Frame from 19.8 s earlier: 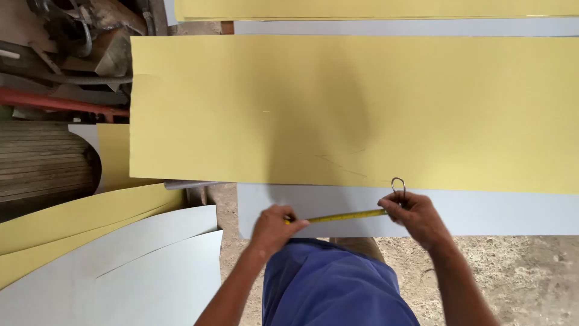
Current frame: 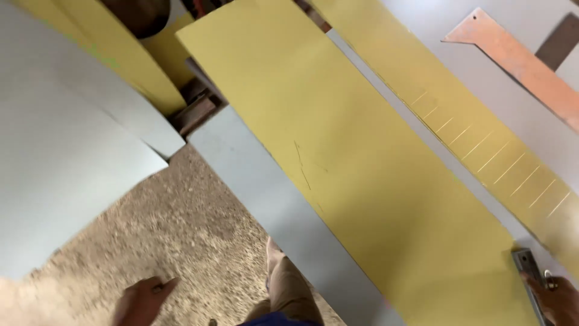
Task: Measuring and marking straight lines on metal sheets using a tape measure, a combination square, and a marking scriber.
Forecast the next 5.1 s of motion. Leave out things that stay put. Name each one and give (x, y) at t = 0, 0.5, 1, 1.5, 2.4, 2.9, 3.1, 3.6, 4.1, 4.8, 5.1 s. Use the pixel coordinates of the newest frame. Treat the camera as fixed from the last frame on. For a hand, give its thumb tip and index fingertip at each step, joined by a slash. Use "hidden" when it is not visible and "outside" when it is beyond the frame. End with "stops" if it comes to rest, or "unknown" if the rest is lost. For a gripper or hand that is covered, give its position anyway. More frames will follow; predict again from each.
yellow tape measure: (157, 289) (256, 197) (202, 149) (218, 107) (279, 99) stops
loop-handled metal scriber: hidden (295, 203) (212, 157) (231, 129) (314, 137) (314, 139) (314, 139) (310, 135) (309, 134) (260, 111) (243, 104)
left hand: (170, 283)/(155, 300) (271, 186)/(257, 192) (205, 141)/(204, 148) (231, 104)/(227, 105) (266, 88)/(263, 72) (265, 89)/(258, 71) (265, 88)/(256, 69) (264, 87)/(250, 66) stops

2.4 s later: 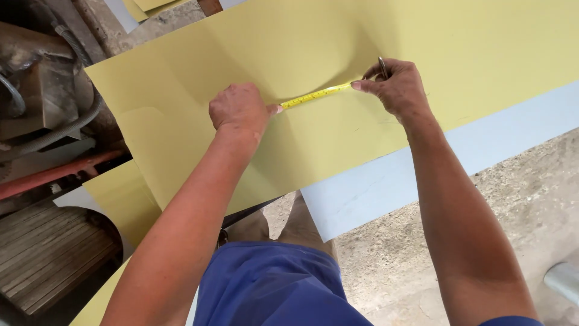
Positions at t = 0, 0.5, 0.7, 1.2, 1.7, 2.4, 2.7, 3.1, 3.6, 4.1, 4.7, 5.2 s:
yellow tape measure: (303, 99) (305, 100) (304, 99) (304, 102) (304, 102) (306, 101) (307, 102) (306, 100) (305, 101) (306, 101) (306, 100) (247, 116)
loop-handled metal scriber: (383, 69) (384, 69) (385, 70) (377, 74) (376, 74) (334, 134) (317, 155) (329, 136) (319, 134) (318, 133) (320, 132) (398, 144)
left hand: (281, 111)/(248, 107) (285, 114)/(249, 113) (285, 114)/(247, 117) (288, 115)/(242, 124) (287, 116)/(243, 124) (286, 115)/(243, 125) (286, 116)/(244, 124) (286, 114)/(245, 124) (285, 115)/(244, 124) (285, 114)/(246, 124) (285, 114)/(243, 124) (284, 84)/(251, 94)
right hand: (354, 85)/(367, 84) (355, 87)/(367, 84) (356, 87)/(367, 84) (350, 91)/(359, 87) (349, 90)/(359, 87) (343, 123)/(328, 121) (308, 143)/(315, 144) (308, 125)/(312, 124) (300, 121)/(304, 123) (300, 118)/(305, 122) (300, 119)/(305, 121) (379, 134)/(376, 136)

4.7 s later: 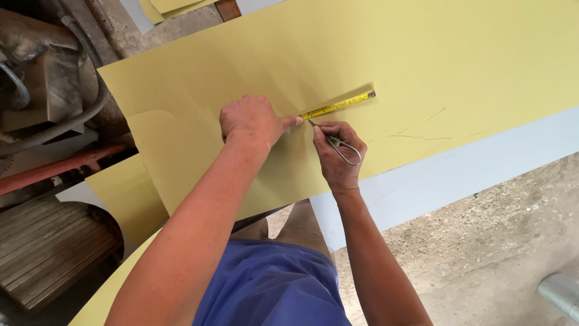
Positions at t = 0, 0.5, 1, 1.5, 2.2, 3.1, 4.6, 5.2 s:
yellow tape measure: (323, 110) (264, 124) (307, 29) outside outside outside hidden hidden
loop-handled metal scriber: (337, 143) (414, 159) outside (577, 12) (394, 198) (378, 242) (348, 285) (350, 283)
gray metal square: hidden outside outside (554, 15) (414, 175) (416, 216) (359, 243) (364, 241)
long yellow metal sheet: (342, 81) (342, 81) (342, 81) (342, 81) (350, 101) (422, 116) (377, 190) (377, 190)
left hand: (302, 124)/(259, 131) (305, 95)/(268, 102) outside (274, 38)/(253, 22) (161, 159)/(153, 164) (222, 229)/(203, 236) (344, 184)/(332, 162) (354, 203)/(345, 176)
right hand: (317, 129)/(322, 132) (395, 148)/(392, 150) outside (553, 29)/(568, 15) (385, 204)/(396, 183) (376, 246)/(384, 232) (341, 263)/(338, 267) (350, 258)/(345, 262)

